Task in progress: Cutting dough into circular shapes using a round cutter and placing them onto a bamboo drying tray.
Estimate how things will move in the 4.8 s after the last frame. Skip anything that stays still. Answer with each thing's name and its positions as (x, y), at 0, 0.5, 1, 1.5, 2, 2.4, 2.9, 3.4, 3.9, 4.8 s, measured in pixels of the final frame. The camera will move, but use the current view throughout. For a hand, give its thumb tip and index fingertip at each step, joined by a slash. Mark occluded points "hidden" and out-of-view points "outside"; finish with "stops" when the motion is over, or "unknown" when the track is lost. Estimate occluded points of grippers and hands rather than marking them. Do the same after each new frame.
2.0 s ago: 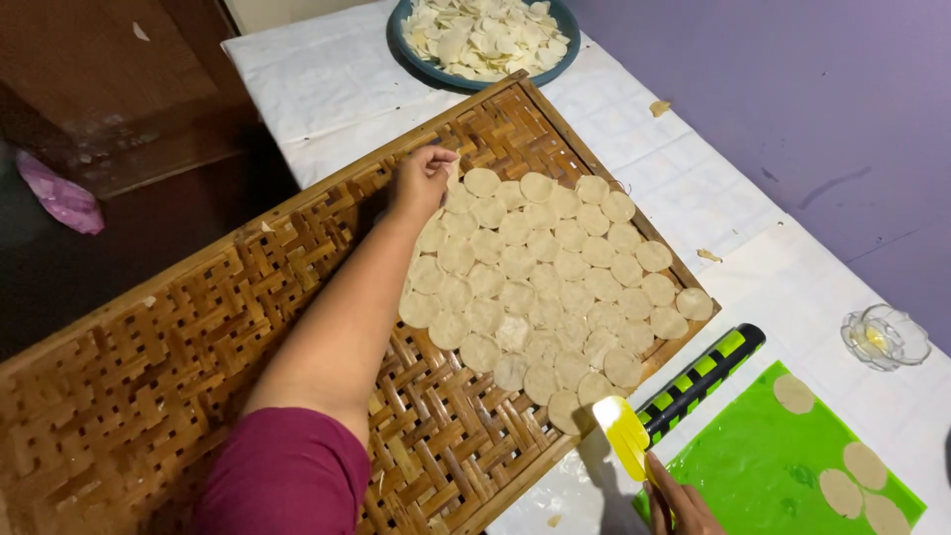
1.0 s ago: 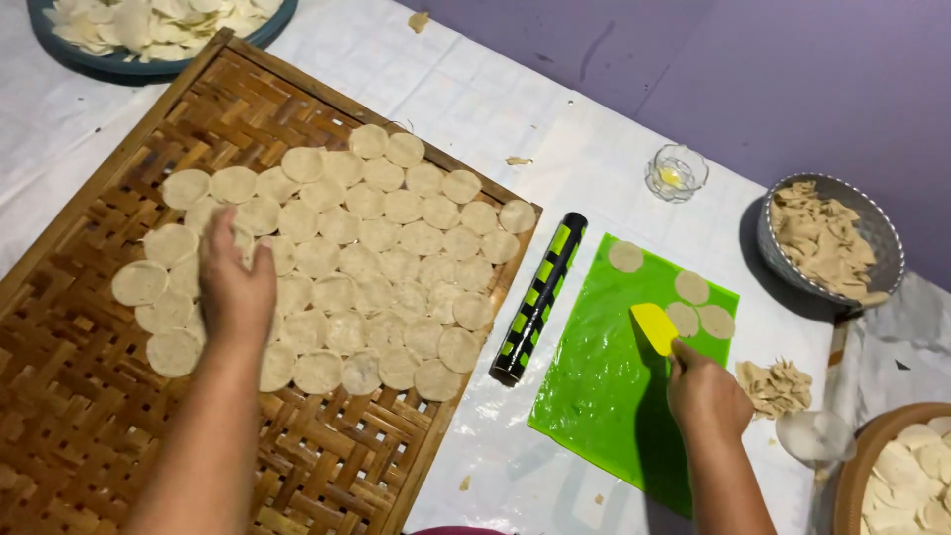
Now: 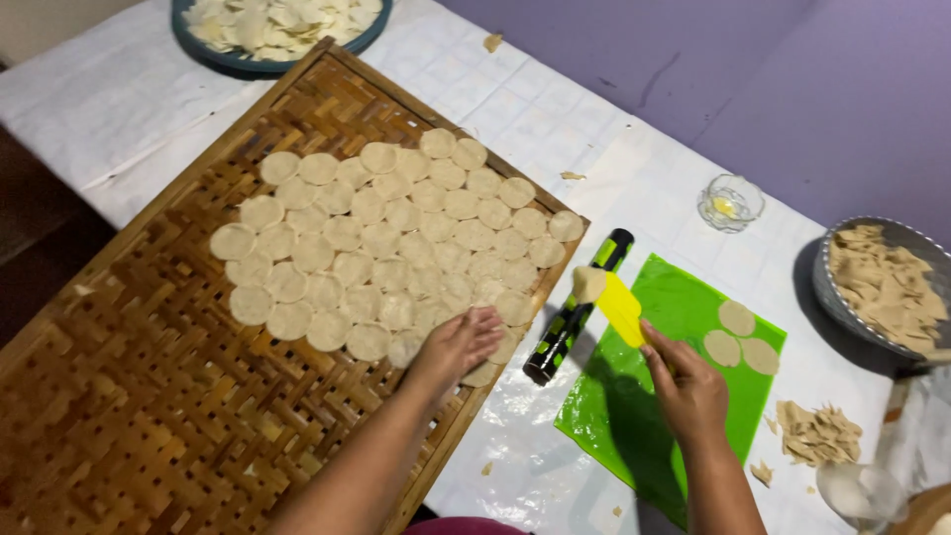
yellow spatula: (626, 318) (529, 355) (551, 350) (585, 357) (617, 377) (740, 407) (740, 372) (565, 405) (489, 384) (524, 375)
thin dough circle: (588, 284) (478, 330) (229, 197) (255, 174) stops
thin dough circle: (722, 348) (722, 348) (722, 348) (722, 348) (722, 348) (722, 348) (726, 335) (525, 370) (434, 343) (233, 203)
left hand: (471, 313)/(493, 313) (465, 327)/(469, 316) (224, 205)/(227, 194) (235, 167)/(245, 164) (250, 183)/(212, 152) (398, 297)/(392, 262) (477, 379)/(476, 342) (482, 341)/(504, 371) (428, 351)/(431, 339) (208, 197)/(216, 191)
right hand: (646, 352)/(648, 328) (563, 388)/(554, 359) (581, 380)/(577, 357) (609, 384)/(610, 364) (636, 414)/(640, 396) (746, 433)/(752, 425) (749, 396)/(754, 388) (597, 439)/(585, 408) (520, 418)/(514, 386) (556, 408)/(549, 382)

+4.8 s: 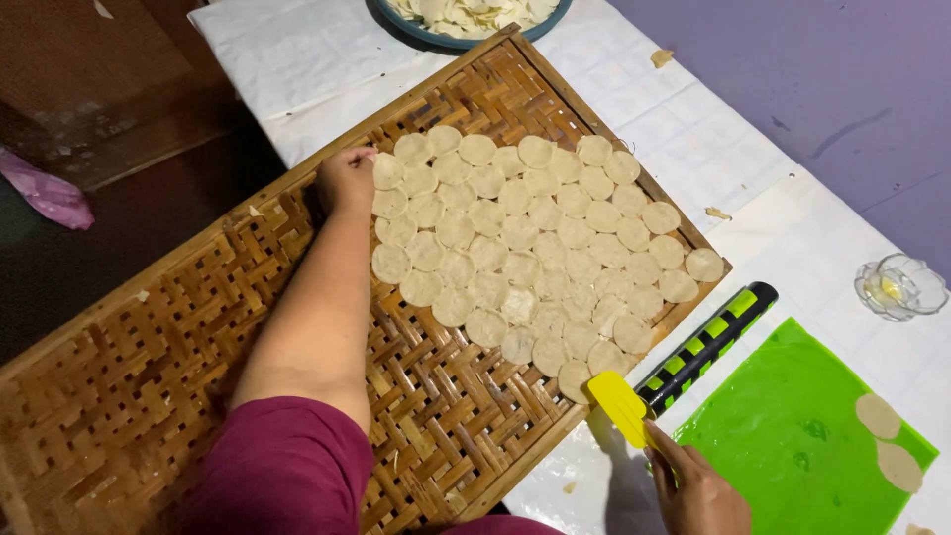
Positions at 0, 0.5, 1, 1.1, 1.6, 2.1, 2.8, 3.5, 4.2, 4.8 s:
yellow spatula: (627, 415) (762, 451) (893, 510) (893, 512) (922, 501) (719, 464) (649, 405) (672, 410) (861, 482) (889, 446)
thin dough circle: (899, 467) (899, 467) (899, 467) (899, 467) (922, 453) (674, 412) (554, 255) (508, 131) (519, 126) (519, 126)
left hand: (367, 159)/(375, 154) (393, 195)/(373, 161) (513, 336)/(511, 302) (515, 339)/(516, 305) (586, 367)/(588, 327) (633, 362)/(647, 394) (551, 258)/(553, 246) (505, 120)/(509, 121) (562, 206)/(560, 161) (590, 318)/(592, 276)
right hand: (657, 460)/(654, 429) (774, 495)/(781, 479) outside outside (913, 531)/(930, 524) (744, 514)/(742, 477) (672, 448)/(674, 423) (694, 453)/(698, 431) (861, 518)/(868, 509) (886, 480)/(898, 471)

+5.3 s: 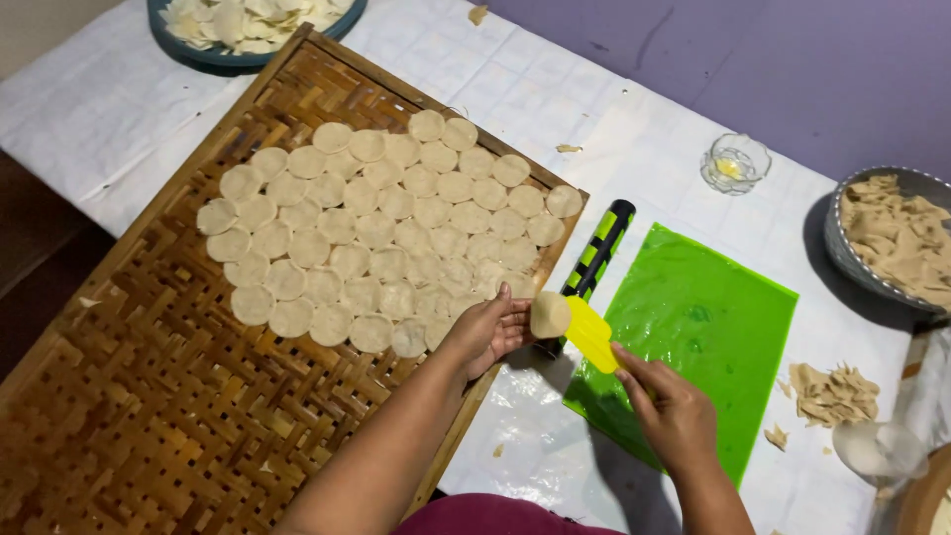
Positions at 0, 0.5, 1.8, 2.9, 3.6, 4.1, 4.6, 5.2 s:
yellow spatula: (596, 340) (572, 317) (722, 398) (866, 389) (761, 410) (792, 465) (825, 486) (834, 490)
black and green rolling pin: (585, 273) (585, 273) (585, 273) (585, 273) (585, 273) (587, 280) (671, 337) (708, 343)
small heap of dough scraps: (834, 394) (834, 394) (834, 394) (800, 389) (745, 388) (752, 389) (752, 389) (730, 361)
thin dough circle: (550, 314) (508, 286) (385, 120) stops
left hand: (505, 285)/(535, 307) (496, 284)/(496, 276) (436, 138)/(414, 87) (636, 436)/(648, 407) (642, 441)/(653, 410) (581, 341)/(579, 298) (613, 362)/(644, 325) (725, 293)/(711, 262)
right hand: (622, 377)/(618, 351) (597, 354)/(599, 327) (718, 446)/(733, 418) (908, 431)/(900, 413) (749, 488)/(770, 427) (767, 513)/(799, 475) (807, 510)/(824, 488) (780, 315)/(802, 292)

